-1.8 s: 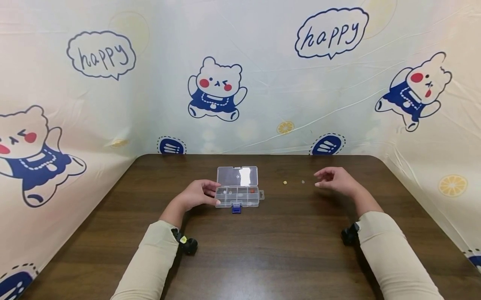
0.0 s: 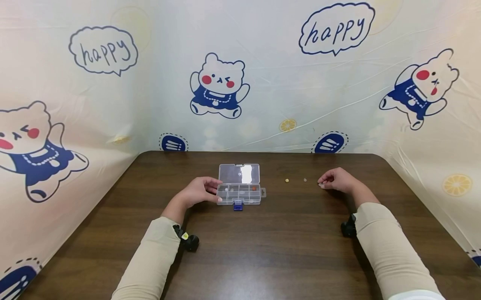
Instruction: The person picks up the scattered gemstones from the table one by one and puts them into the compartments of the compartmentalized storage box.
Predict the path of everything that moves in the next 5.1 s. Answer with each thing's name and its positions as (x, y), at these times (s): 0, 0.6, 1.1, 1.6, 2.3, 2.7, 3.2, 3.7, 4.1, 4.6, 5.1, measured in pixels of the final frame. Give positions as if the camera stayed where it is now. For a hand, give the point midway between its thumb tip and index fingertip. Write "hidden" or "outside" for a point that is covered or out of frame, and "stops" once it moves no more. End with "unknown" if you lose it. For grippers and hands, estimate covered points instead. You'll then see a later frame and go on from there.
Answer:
tiny dark gemstone: (321, 183) (321, 184) (318, 182) (315, 178) (308, 176) (303, 178) (296, 181) (287, 183) (279, 183) (268, 182) (258, 183)
right hand: (314, 186) (314, 185) (312, 184) (309, 179) (302, 179) (297, 180) (291, 183) (281, 185) (273, 186) (262, 185) (252, 186)

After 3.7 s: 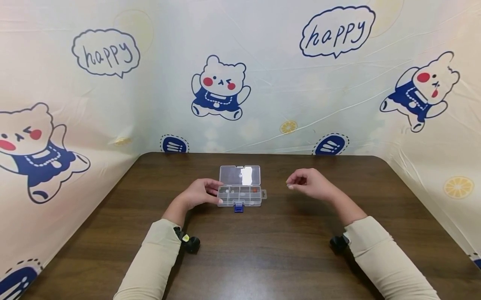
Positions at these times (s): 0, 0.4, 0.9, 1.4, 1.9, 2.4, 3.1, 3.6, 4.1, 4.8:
tiny dark gemstone: (288, 185) (280, 184) (268, 184) (259, 185) (250, 187) (244, 189) (242, 193) hidden hidden hidden
right hand: (282, 187) (274, 187) (263, 186) (252, 187) (244, 190) (238, 193) (236, 196) (237, 196) (239, 192) (247, 189)

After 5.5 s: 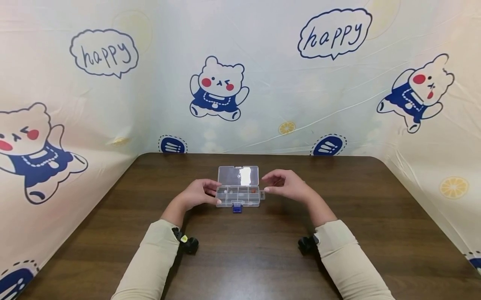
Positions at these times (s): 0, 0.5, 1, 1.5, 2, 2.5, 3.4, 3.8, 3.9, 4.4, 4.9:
right hand: (257, 185) (270, 179) (279, 176) (289, 178) (296, 180) (297, 182) (297, 184) (297, 184) (297, 184) (297, 183) (294, 181)

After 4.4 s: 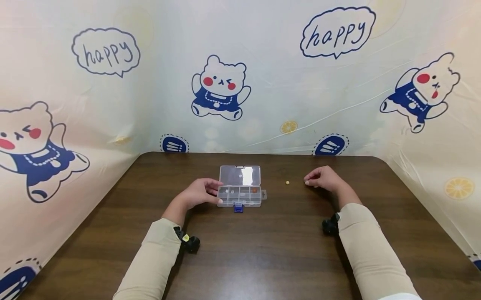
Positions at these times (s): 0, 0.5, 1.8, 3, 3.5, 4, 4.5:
small pale gray gemstone: (305, 182) (301, 179) (286, 181) (262, 184) (253, 185) (243, 187) (235, 189)
right hand: (299, 183) (295, 181) (280, 184) (257, 187) (248, 188) (238, 190) (230, 192)

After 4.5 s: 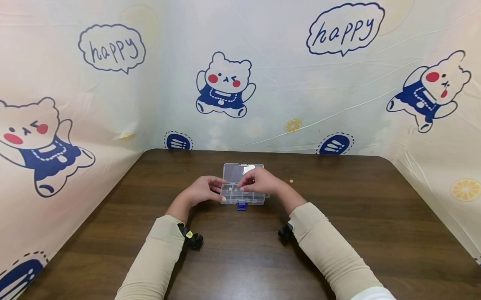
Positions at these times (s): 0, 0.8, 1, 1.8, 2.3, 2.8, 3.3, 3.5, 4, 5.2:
right hand: (233, 190) (232, 189) (235, 187) (244, 184) (250, 182) (256, 182) (262, 181) (265, 180) (272, 178) (283, 178)

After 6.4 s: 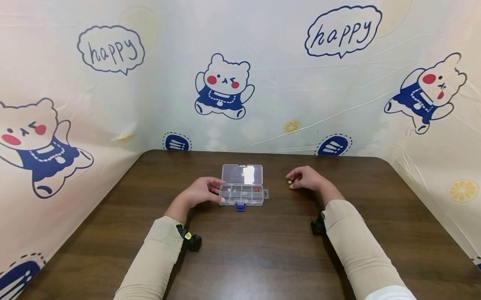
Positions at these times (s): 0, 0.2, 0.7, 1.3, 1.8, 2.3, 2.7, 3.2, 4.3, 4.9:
small yellow gemstone: (290, 182) (290, 182) (289, 182) (289, 181) (286, 180) (282, 180) (277, 182) (271, 183) (253, 188) (243, 188)
right hand: (282, 183) (282, 183) (283, 184) (282, 183) (280, 181) (274, 182) (270, 183) (264, 185) (245, 189) (236, 190)

